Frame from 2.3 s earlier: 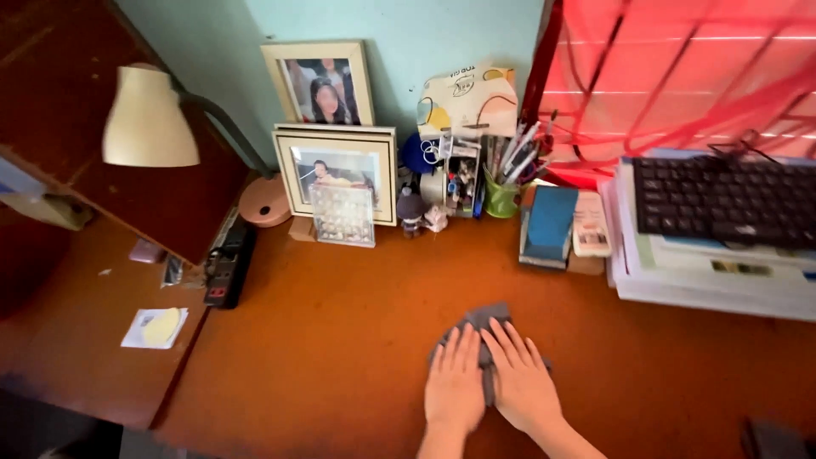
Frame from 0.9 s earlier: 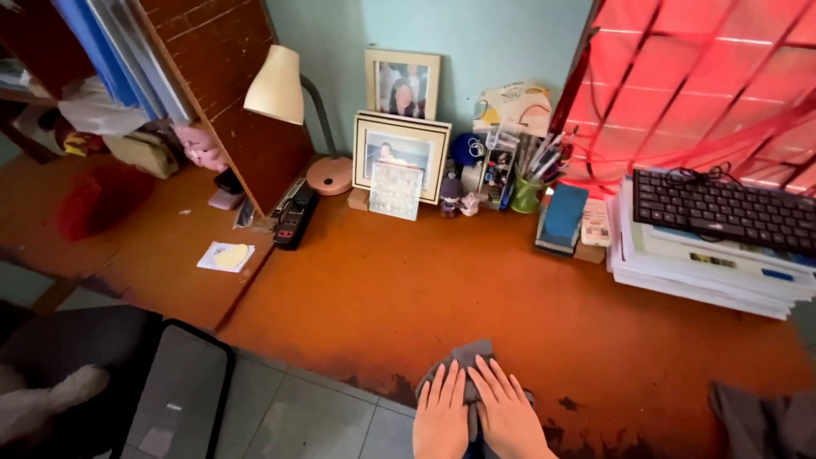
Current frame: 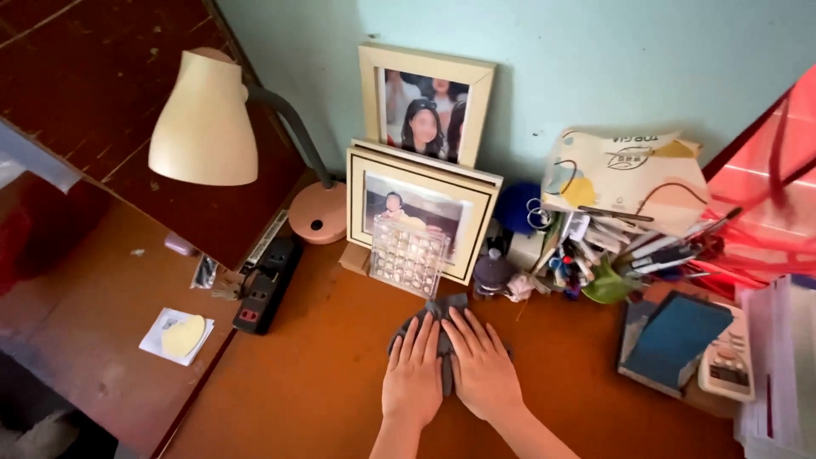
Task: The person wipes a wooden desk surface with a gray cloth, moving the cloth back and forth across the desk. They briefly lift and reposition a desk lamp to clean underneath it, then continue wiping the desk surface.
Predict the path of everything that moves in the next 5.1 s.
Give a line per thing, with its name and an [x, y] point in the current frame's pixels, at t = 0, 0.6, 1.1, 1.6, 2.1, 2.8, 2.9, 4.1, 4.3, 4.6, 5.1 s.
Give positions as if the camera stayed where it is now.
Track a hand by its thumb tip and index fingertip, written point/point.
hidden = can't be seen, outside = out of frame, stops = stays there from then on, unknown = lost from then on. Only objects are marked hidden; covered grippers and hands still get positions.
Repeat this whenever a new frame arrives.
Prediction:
gray cloth: [445, 331] outside outside [361, 392] [332, 337] [315, 399] [305, 385] [112, 137] [116, 86] [102, 131] [178, 105]
left hand: [443, 357]/[437, 323] outside outside [359, 434]/[352, 396] [331, 368]/[321, 336] [298, 408]/[300, 387] [287, 387]/[293, 370] [145, 179]/[152, 179] [134, 171]/[142, 174] [143, 183]/[148, 180] [118, 176]/[127, 180]
right hand: [447, 354]/[443, 321] outside outside [372, 429]/[363, 389] [339, 360]/[330, 330] [325, 406]/[323, 360] [306, 392]/[309, 341] [116, 174]/[118, 147] [121, 107]/[116, 60] [102, 164]/[99, 137] [165, 100]/[190, 106]

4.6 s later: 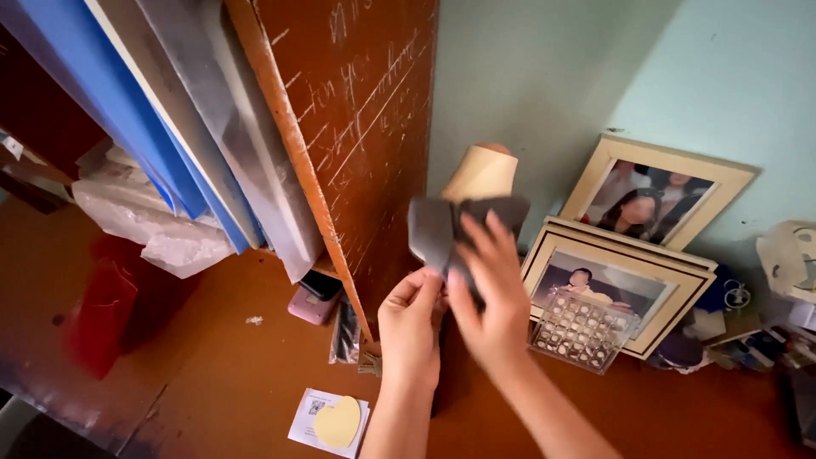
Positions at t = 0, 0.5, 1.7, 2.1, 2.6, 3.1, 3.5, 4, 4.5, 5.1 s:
gray cloth: [456, 233] [481, 196] [412, 195] [399, 221] [470, 237] [516, 224] [507, 243] [479, 307] [442, 284] [433, 287]
left hand: [437, 275]/[444, 272] [410, 267]/[421, 272] [451, 264]/[461, 274] [451, 262]/[455, 260] [451, 278]/[457, 268] [444, 270]/[453, 276] [445, 268]/[453, 277] [447, 268]/[455, 274] [403, 324]/[422, 331] [394, 354]/[413, 357]
right hand: [453, 267]/[454, 239] [495, 197]/[472, 193] [419, 189]/[447, 202] [400, 224]/[427, 223] [486, 250]/[483, 214] [511, 226]/[503, 244] [500, 227]/[475, 238] [491, 274]/[475, 286] [445, 289]/[452, 295] [446, 290]/[450, 292]

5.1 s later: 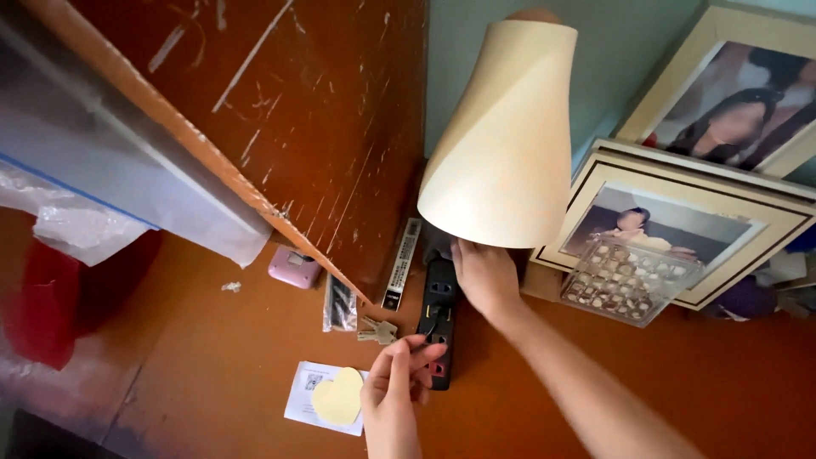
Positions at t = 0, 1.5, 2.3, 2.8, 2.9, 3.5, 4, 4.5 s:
gray cloth: [440, 242] [415, 249] [469, 273] [560, 374] [601, 373] [539, 377] [538, 373] [532, 356]
desk lamp with cream shade and pink base: [502, 143] [502, 143] [502, 143] [502, 143] [502, 143] [469, 138] [469, 151] [474, 143]
left hand: [398, 341]/[422, 341] [390, 355]/[413, 352] [385, 387]/[410, 382] [457, 426]/[482, 426] [467, 429]/[491, 429] [498, 256]/[472, 220] [502, 257]/[468, 222] [508, 263]/[461, 212]
right hand: [456, 245]/[462, 246] [450, 260]/[450, 252] [477, 299]/[469, 277] [579, 410]/[571, 377] [617, 407]/[608, 373] [537, 409]/[531, 375] [536, 406]/[531, 375] [533, 380]/[527, 351]

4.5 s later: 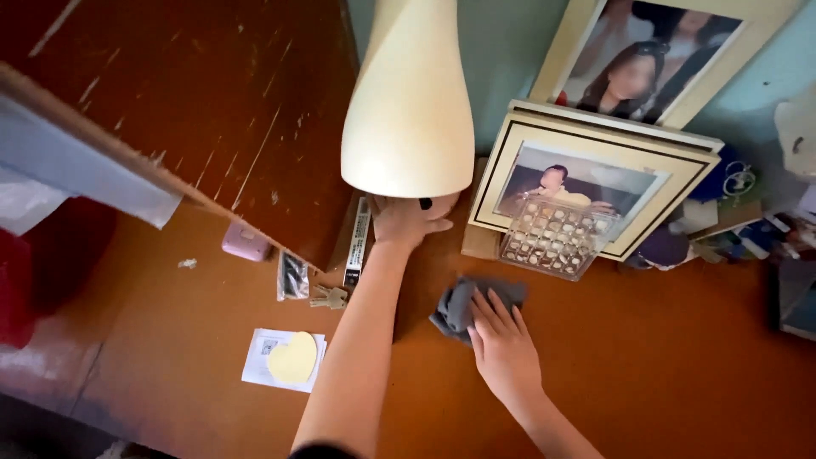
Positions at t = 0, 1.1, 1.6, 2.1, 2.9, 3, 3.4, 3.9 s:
gray cloth: [472, 307] [458, 381] [448, 322] [375, 452] [478, 365] [448, 388] [466, 403] [457, 323]
desk lamp with cream shade and pink base: [408, 108] [413, 146] stops
left hand: [451, 224]/[408, 179] outside outside outside/[347, 457] outside/[377, 447] outside/[404, 450] [442, 452]/[461, 411] [439, 360]/[451, 318]
right hand: [472, 329]/[467, 304] [468, 407]/[459, 371] [453, 343]/[447, 308] outside [492, 399]/[478, 362] [450, 423]/[445, 386] [485, 457]/[477, 419] [476, 356]/[465, 327]

